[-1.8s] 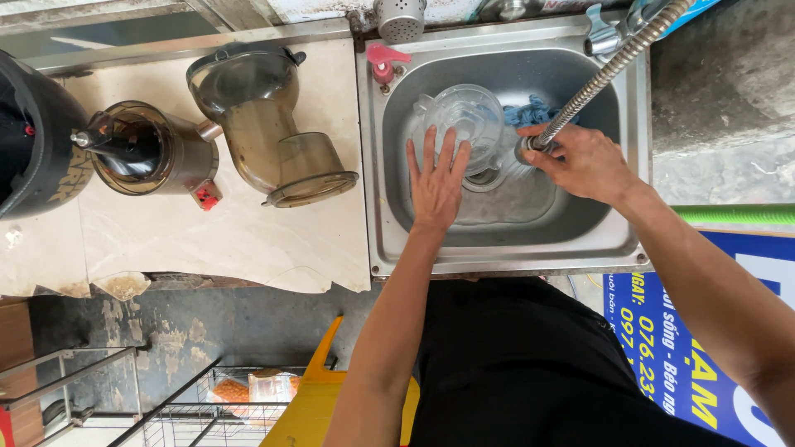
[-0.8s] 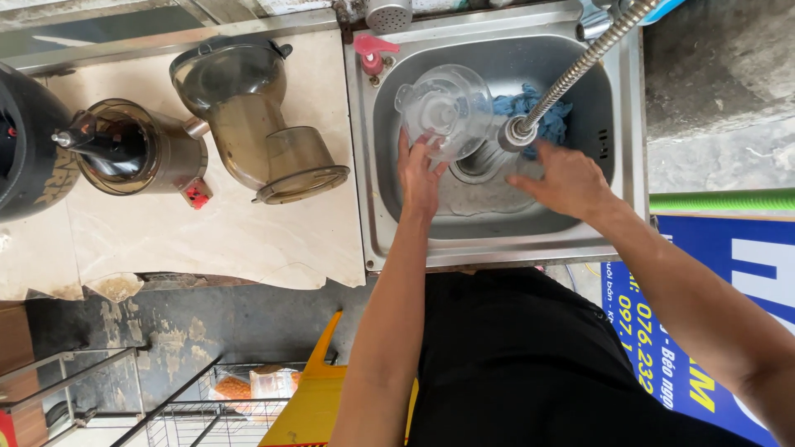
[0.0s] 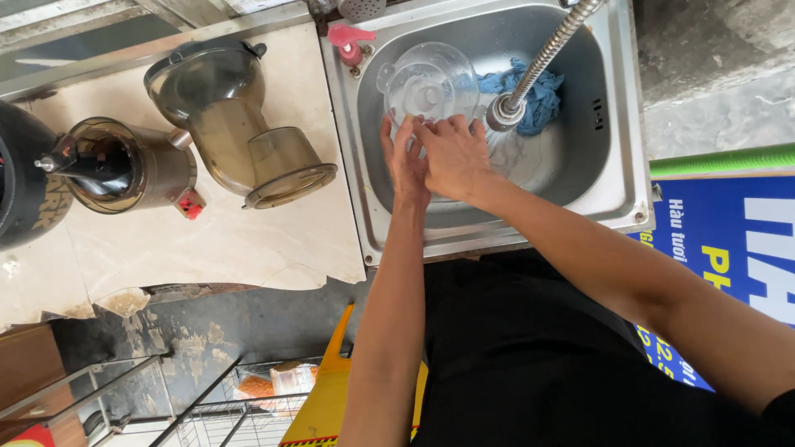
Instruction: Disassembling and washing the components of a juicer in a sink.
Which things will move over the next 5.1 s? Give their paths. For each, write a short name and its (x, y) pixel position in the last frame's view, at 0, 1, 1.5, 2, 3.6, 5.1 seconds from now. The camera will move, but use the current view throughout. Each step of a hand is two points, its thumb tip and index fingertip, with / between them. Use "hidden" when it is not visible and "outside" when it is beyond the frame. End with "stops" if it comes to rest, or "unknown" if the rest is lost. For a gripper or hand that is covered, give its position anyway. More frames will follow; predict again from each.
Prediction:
clear plastic jug: (429, 89) (426, 87) (429, 93) (441, 95) (445, 113) (418, 103)
left hand: (407, 122)/(388, 116) (396, 120)/(389, 113) (401, 119)/(388, 117) (417, 119)/(398, 116) (443, 134)/(431, 131) (460, 220)/(359, 179)
right hand: (431, 166)/(418, 130) (435, 161)/(420, 131) (442, 157)/(427, 141) (449, 159)/(434, 148) unknown

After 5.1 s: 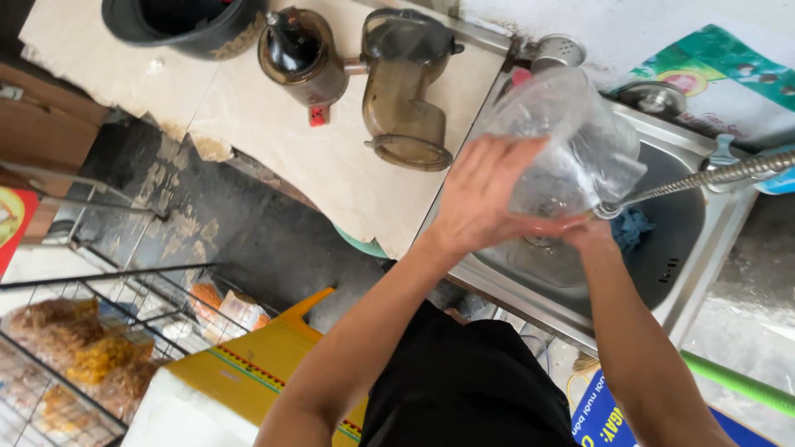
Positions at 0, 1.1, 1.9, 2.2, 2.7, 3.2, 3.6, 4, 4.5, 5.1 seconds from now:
clear plastic jug: (565, 147) (328, 234) (342, 220) hidden hidden hidden hidden hidden hidden hidden
smoky brown juicer feed chute: (404, 89) (404, 89) (404, 89) (404, 89) (404, 89) (649, 168) (627, 204) (626, 209) (605, 215) (587, 223)
flexible metal faucet hose with spray head: (689, 183) (689, 183) (689, 183) (689, 183) outside outside outside outside outside outside
left hand: (575, 222)/(541, 135) (348, 232)/(337, 217) (361, 221)/(360, 205) (303, 224)/(281, 211) (479, 118)/(523, 74) (672, 150)/(667, 148) (682, 166)/(651, 159) (675, 176)/(652, 166) (661, 173)/(654, 168) (638, 184)/(641, 164)
right hand: (591, 184)/(580, 180) (617, 210)/(609, 198) unknown

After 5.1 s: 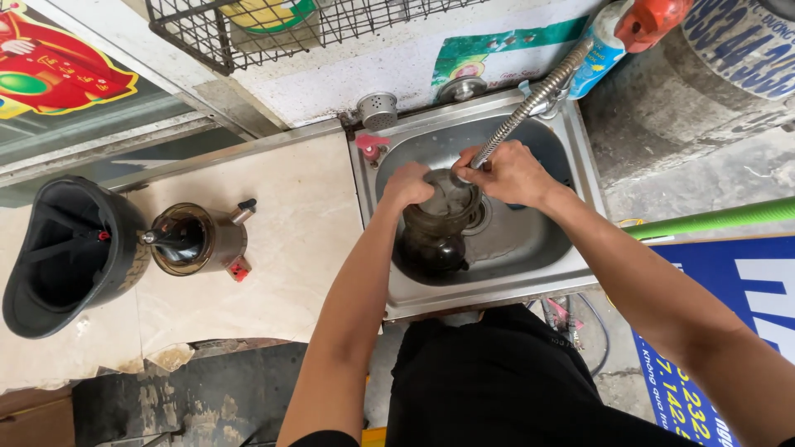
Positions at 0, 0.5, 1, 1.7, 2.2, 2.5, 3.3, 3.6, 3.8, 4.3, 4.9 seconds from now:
smoky brown juicer feed chute: (440, 221) (452, 225) (457, 189) (466, 206) (456, 199) (453, 203) (444, 189) (464, 191) (471, 190) (463, 185) (470, 184)
blue cloth: (514, 205) (514, 205) (514, 205) (514, 205) (514, 205) (514, 205) (507, 190) (514, 199) (538, 196) (499, 198) (474, 206)
flexible metal faucet hose with spray head: (522, 112) (520, 134) (467, 154) (539, 115) (551, 100) (562, 94) (540, 103) stops
left hand: (428, 189)/(426, 170) (436, 186)/(433, 184) (440, 145)/(440, 156) (442, 159)/(442, 160) (438, 162)/(434, 163) (436, 183)/(424, 166) (387, 163)/(410, 198) (430, 174)/(450, 193) (432, 172)/(453, 182) (434, 168)/(418, 193) (443, 165)/(420, 188)
right hand: (462, 173)/(460, 164) (456, 190)/(456, 182) (461, 152)/(459, 147) (476, 177)/(472, 165) (478, 167)/(475, 156) (516, 158)/(513, 155) (503, 161)/(505, 172) (509, 170)/(513, 178) (529, 181)/(533, 177) (487, 207)/(496, 194) (453, 198)/(456, 185)

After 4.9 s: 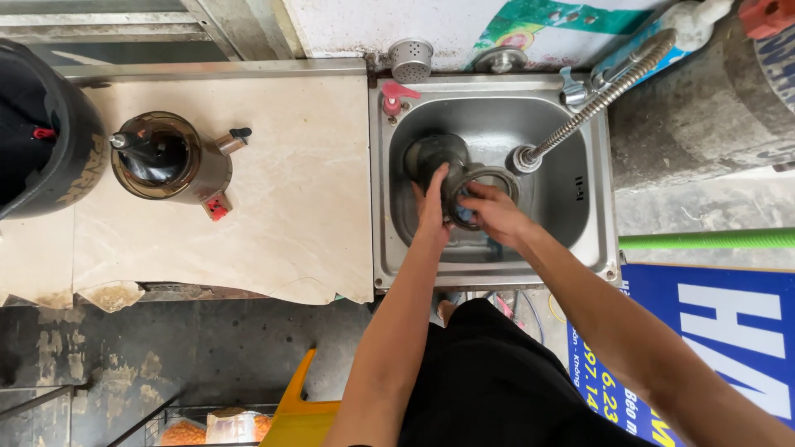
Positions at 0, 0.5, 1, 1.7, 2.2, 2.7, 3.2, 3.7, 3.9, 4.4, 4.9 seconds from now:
smoky brown juicer feed chute: (457, 180) (447, 180) (445, 180) (446, 178) (448, 166) (446, 160) (450, 165) (456, 166) (449, 163) (445, 162) (444, 169)
blue cloth: (467, 206) (466, 194) (467, 217) (466, 242) hidden hidden hidden hidden hidden (514, 204) hidden
left hand: (448, 158)/(413, 176) (437, 152)/(408, 172) (454, 163)/(403, 175) (450, 166)/(404, 173) (460, 165)/(409, 164) (438, 167)/(419, 163) (453, 152)/(417, 162) (426, 160)/(445, 166) (419, 160)/(446, 163) (457, 143)/(412, 151) (443, 162)/(437, 158)
right hand: (450, 195)/(453, 181) (470, 189)/(474, 173) (468, 221)/(457, 207) (458, 207)/(458, 202) (463, 200)/(462, 200) (465, 193)/(461, 178) (471, 211)/(459, 204) (480, 179)/(466, 172) (461, 190)/(451, 180) (448, 203)/(454, 174) (457, 185)/(455, 163)

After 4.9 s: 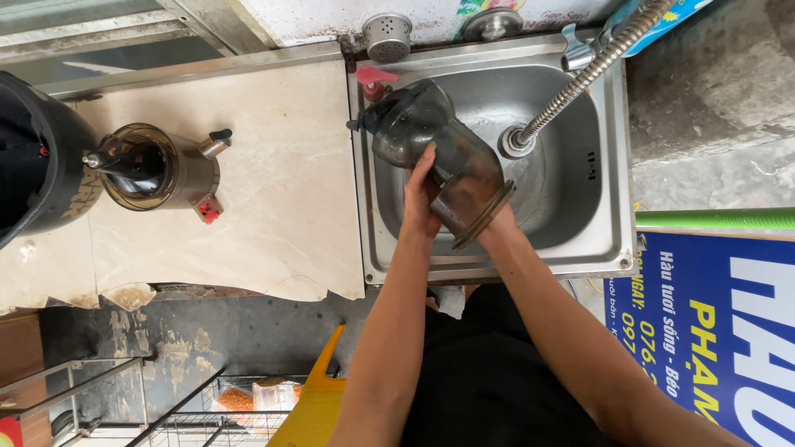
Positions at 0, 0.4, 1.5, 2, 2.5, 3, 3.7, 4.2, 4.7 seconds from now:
smoky brown juicer feed chute: (436, 154) (436, 157) (436, 172) (447, 171) (449, 170) (437, 167) (442, 160) (441, 154) (453, 156)
blue cloth: hidden hidden (479, 205) (475, 203) (471, 200) (455, 237) (502, 204) (499, 224) (499, 224)
left hand: (431, 148)/(430, 141) (422, 156)/(429, 146) (424, 146)/(438, 155) (433, 161)/(395, 180) (447, 151)/(385, 167) (428, 143)/(405, 155) (455, 143)/(395, 152) (464, 149)/(405, 138) (470, 163)/(418, 139)
right hand: (444, 173)/(443, 149) (477, 167)/(461, 159) (467, 251)/(456, 228) (439, 225)/(460, 228) (467, 235)/(464, 213) (464, 250)/(449, 220) (539, 237)/(536, 228) (499, 184)/(519, 127) (491, 159)/(487, 142)

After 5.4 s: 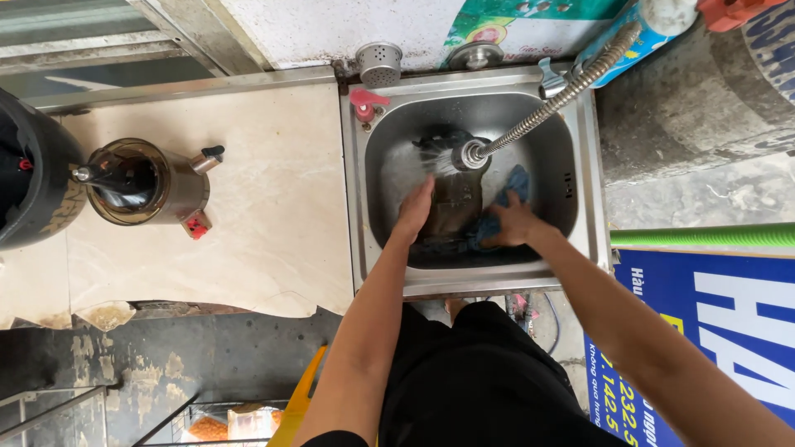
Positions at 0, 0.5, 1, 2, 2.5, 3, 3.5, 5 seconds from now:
smoky brown juicer feed chute: (450, 196) (451, 185) (434, 195) (449, 172) (457, 177) (452, 185) (450, 174) (454, 156)
blue cloth: (502, 209) (505, 185) (502, 212) stops
flexible metal faucet hose with spray head: (540, 114) (540, 114) (540, 114) (548, 97) (544, 96) (536, 100) (519, 97) (586, 101)
left hand: (436, 178)/(423, 184) (455, 227)/(441, 173) (434, 197)/(412, 177) (440, 144)/(422, 146) (443, 155)/(427, 145) (446, 179)/(421, 155) (429, 164)/(410, 142) (441, 151)/(427, 142)
right hand: (482, 238)/(490, 205) (524, 184)/(519, 166) (485, 182)/(497, 136) (478, 160)/(479, 150) (475, 157)/(475, 145) (466, 165)/(465, 154) (459, 159)/(457, 146) (523, 171)/(523, 165)

